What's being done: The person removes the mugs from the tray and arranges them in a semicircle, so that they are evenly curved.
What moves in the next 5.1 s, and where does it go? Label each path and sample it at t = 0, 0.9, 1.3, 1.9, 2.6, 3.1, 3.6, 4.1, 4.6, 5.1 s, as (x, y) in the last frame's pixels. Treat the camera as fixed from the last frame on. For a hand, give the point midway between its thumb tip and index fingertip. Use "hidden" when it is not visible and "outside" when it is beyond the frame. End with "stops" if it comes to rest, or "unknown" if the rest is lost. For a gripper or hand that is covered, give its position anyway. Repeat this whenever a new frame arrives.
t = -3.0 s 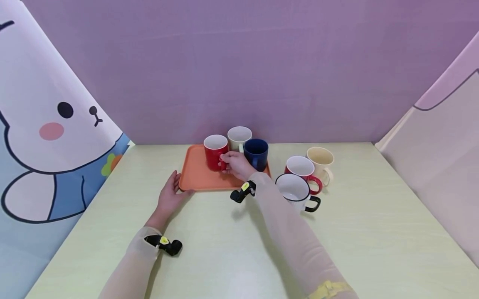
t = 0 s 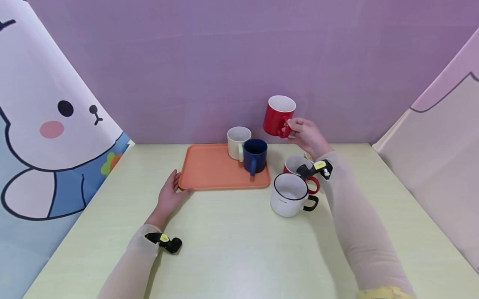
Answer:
red mug with white interior: (278, 115) (316, 119) (330, 125) (340, 135) (348, 153) (345, 163) (344, 170) stops
right hand: (286, 122) (325, 127) (340, 133) (350, 143) (355, 160) (353, 171) (353, 179) (351, 182) (350, 183) (355, 179)

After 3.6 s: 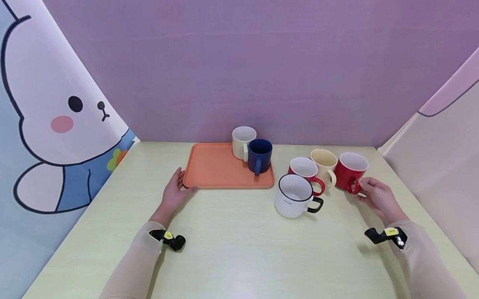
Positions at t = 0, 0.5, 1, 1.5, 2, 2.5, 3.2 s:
right hand: (358, 181) (356, 185) (355, 185) (360, 181) (357, 161) (320, 139) (275, 136)

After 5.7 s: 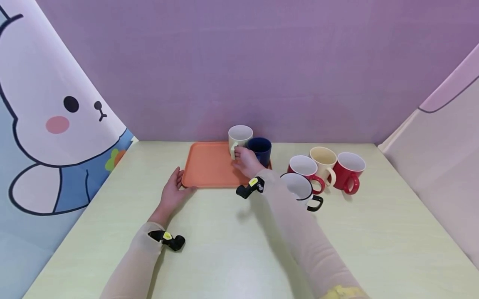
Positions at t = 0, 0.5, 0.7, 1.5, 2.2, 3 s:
pale green mug: (239, 141) (237, 145) (235, 146) (230, 152) (232, 146) (236, 135)
right hand: (230, 147) (228, 151) (227, 153) (225, 157) (228, 153) (235, 144)

